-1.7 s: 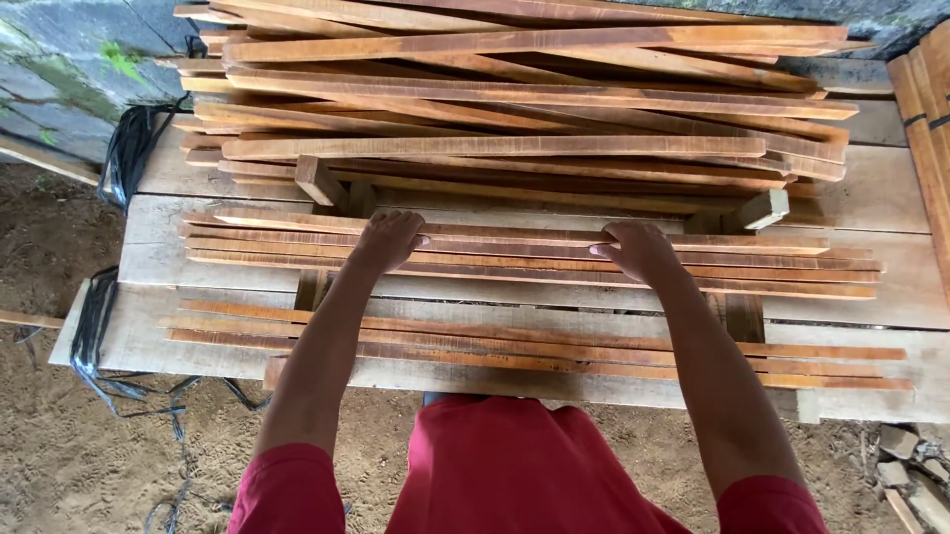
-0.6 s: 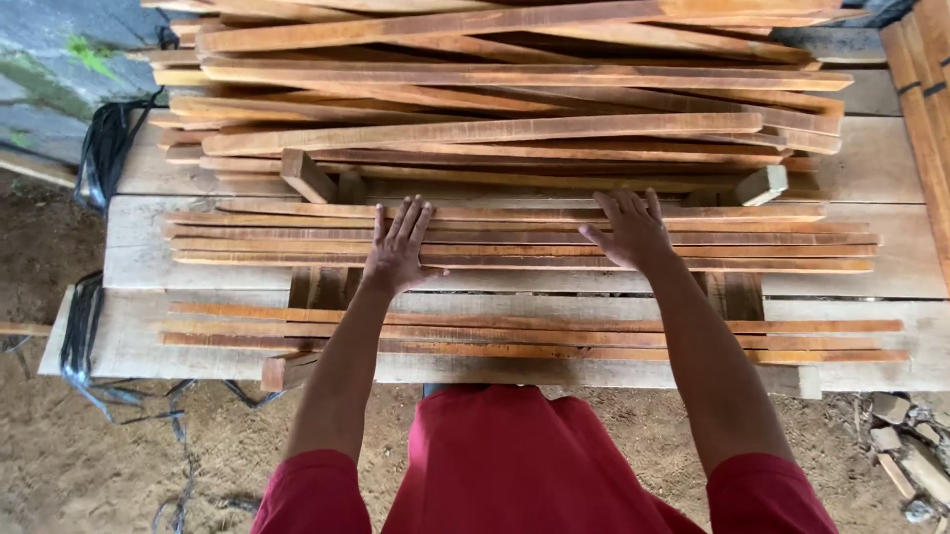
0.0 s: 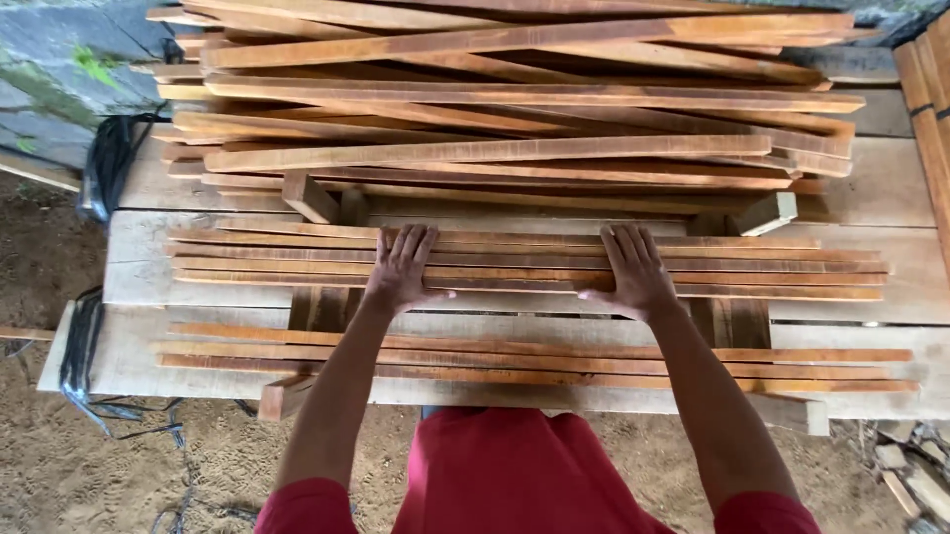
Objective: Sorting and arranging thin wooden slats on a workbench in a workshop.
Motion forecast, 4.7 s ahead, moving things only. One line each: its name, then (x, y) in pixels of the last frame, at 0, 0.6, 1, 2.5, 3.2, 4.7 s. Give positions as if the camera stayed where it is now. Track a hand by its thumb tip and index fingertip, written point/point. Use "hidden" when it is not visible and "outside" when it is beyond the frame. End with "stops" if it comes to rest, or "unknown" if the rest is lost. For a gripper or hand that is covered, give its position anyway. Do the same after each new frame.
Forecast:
long orange wooden slat: (537, 347) (537, 347) (546, 351) (524, 322) (557, 301) (550, 293)
left hand: (452, 297)/(435, 226) (454, 288)/(435, 229) (436, 341)/(426, 323) (447, 332)/(440, 320) (441, 300)/(436, 287) (402, 304)/(406, 292)
right hand: (579, 292)/(602, 229) (581, 288)/(604, 227) (593, 330)/(617, 309) (561, 336)/(576, 322) (581, 319)/(582, 300) (622, 304)/(628, 294)

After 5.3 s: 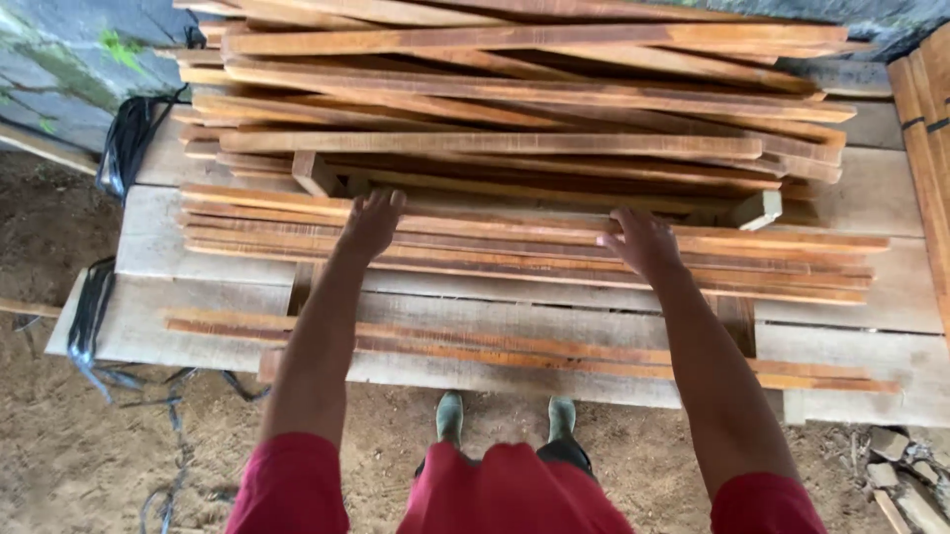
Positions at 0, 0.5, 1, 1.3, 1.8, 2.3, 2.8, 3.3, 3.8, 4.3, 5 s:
bunch of thin wooden slats: (527, 257) (527, 257) (527, 257) (527, 269) (513, 274) (523, 277) (528, 272) stops
left hand: (394, 218)/(396, 201) (393, 217)/(395, 200) (406, 220)/(400, 184) (427, 241)/(407, 199) (435, 265)/(425, 218) (426, 262)/(425, 224) (436, 297)/(420, 252) (420, 280)/(407, 241) (418, 283)/(402, 254) (443, 336)/(421, 329) (437, 330)/(419, 309)
right hand: (603, 241)/(618, 225) (610, 241)/(629, 233) (611, 238)/(624, 214) (587, 270)/(613, 227) (594, 265)/(608, 234) (600, 261)/(611, 235) (584, 315)/(599, 258) (595, 300)/(605, 253) (592, 300)/(608, 247) (563, 354)/(586, 352) (563, 352)/(579, 329)

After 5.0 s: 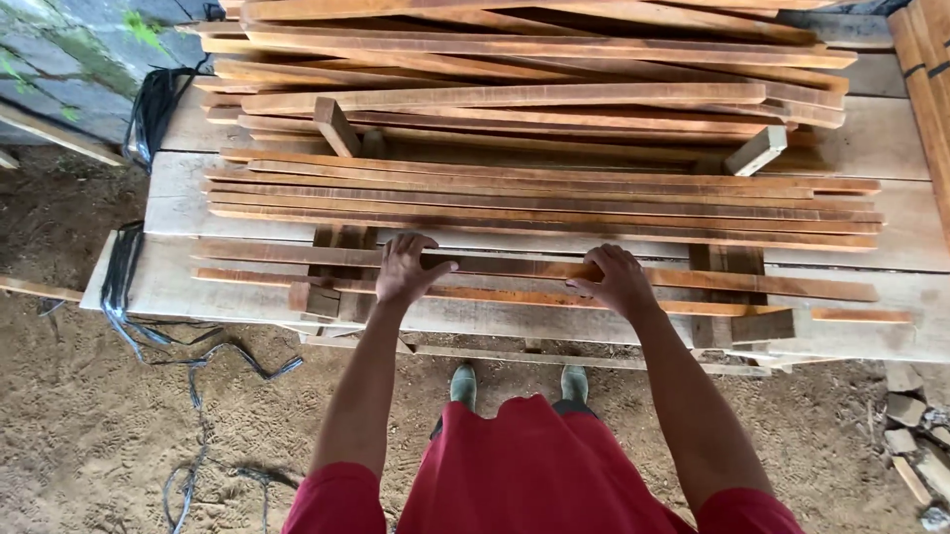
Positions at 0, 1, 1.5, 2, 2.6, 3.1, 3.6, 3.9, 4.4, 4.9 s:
long brown wooden slat: (531, 268) (533, 251) (527, 243) stops
long orange wooden slat: (551, 298) (551, 298) (551, 298) (551, 298) (541, 305) (549, 289) (544, 274) (546, 267) (546, 259) (541, 250)
left hand: (451, 269)/(434, 249) (434, 251)/(430, 239) (433, 263)/(430, 253) (420, 252)/(422, 242) (422, 273)/(422, 274) (458, 275)/(434, 281) (439, 271)/(435, 249) (427, 263)/(437, 246) (421, 266)/(419, 218) (416, 252)/(427, 212)
right hand: (573, 289)/(589, 265) (594, 260)/(598, 252) (581, 274)/(588, 265) (593, 261)/(594, 258) (586, 289)/(596, 307) (586, 275)/(597, 281) (574, 286)/(585, 271) (570, 270)/(583, 256) (598, 268)/(592, 234) (594, 259)/(597, 221)

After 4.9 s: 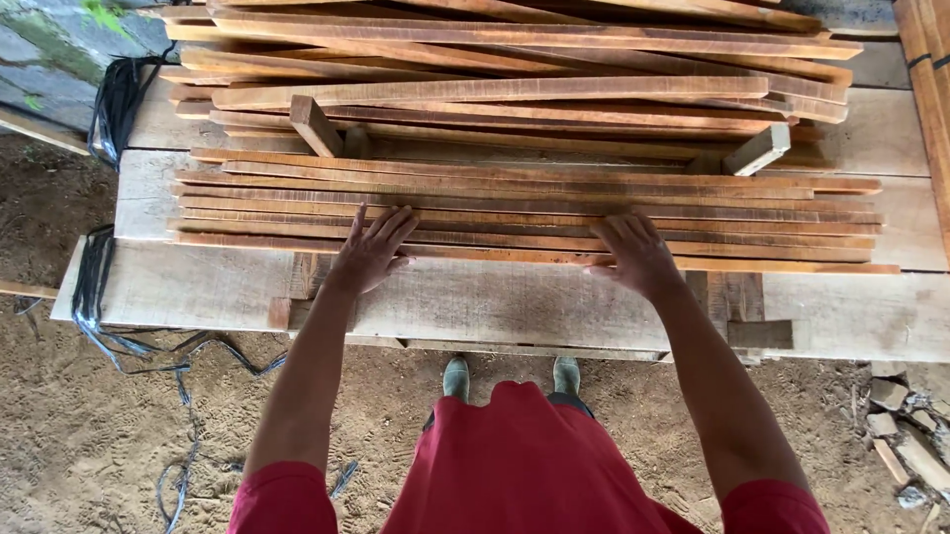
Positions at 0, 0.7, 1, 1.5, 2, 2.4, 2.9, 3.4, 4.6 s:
long brown wooden slat: (520, 239) (520, 239) (520, 239) (520, 239) (520, 239) (520, 239) (520, 239) (522, 245) (526, 293)
long orange wooden slat: (536, 255) (531, 251) (534, 260) (565, 247) (546, 257) (547, 275) (545, 309) stops
left hand: (406, 259)/(416, 217) (422, 262)/(431, 201) (425, 268)/(430, 205) (406, 293)/(402, 246) (397, 271)/(393, 242) (392, 282)/(391, 264) (392, 301)/(380, 295) (398, 260)/(390, 229) (399, 270)/(396, 277)
right hand: (591, 264)/(594, 226) (580, 257)/(594, 213) (585, 266)/(599, 214) (604, 294)/(630, 255) (628, 280)/(642, 251) (635, 288)/(640, 280) (622, 314)/(637, 308) (616, 260)/(637, 235) (615, 268)/(632, 285)

